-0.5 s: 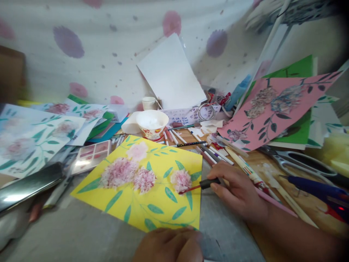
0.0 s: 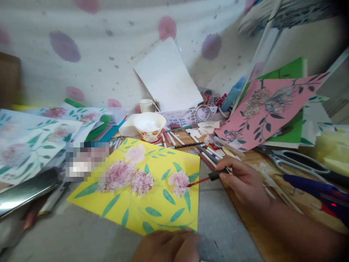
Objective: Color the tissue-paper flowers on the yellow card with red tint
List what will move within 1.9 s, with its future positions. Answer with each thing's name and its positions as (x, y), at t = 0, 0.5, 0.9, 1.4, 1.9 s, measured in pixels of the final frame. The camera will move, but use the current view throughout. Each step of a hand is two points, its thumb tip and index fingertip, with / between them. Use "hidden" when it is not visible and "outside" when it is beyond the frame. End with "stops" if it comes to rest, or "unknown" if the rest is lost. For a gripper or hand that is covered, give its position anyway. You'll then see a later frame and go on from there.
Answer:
red tint bottle: hidden (186, 233) (189, 230) (195, 239) (205, 251)
tint applicator wand with black cap: (210, 177) (227, 176) (224, 203) (223, 180) (202, 183)
white tissue: hidden (213, 258) outside outside outside
right hand: (221, 174)/(217, 172) (236, 162)/(236, 164) (234, 186)/(233, 191) (230, 166)/(230, 171) (210, 184)/(209, 182)

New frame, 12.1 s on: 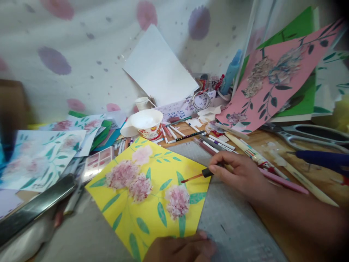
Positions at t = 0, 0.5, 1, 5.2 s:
red tint bottle: hidden hidden (195, 238) (211, 258)
tint applicator wand with black cap: (203, 174) (200, 178) (241, 192) (202, 185)
right hand: (210, 168)/(211, 173) (210, 168)/(210, 173) (252, 173)/(252, 176) (210, 174)/(211, 178)

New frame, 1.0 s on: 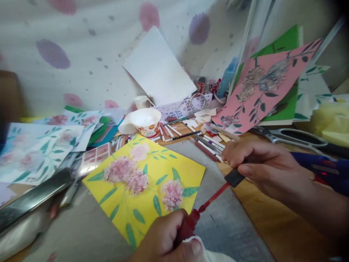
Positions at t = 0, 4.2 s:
red tint bottle: (187, 226) (200, 243)
tint applicator wand with black cap: (228, 183) (195, 179)
left hand: (198, 242)/(182, 245) outside/(192, 258)
right hand: (237, 167)/(238, 170) (203, 170)/(204, 173)

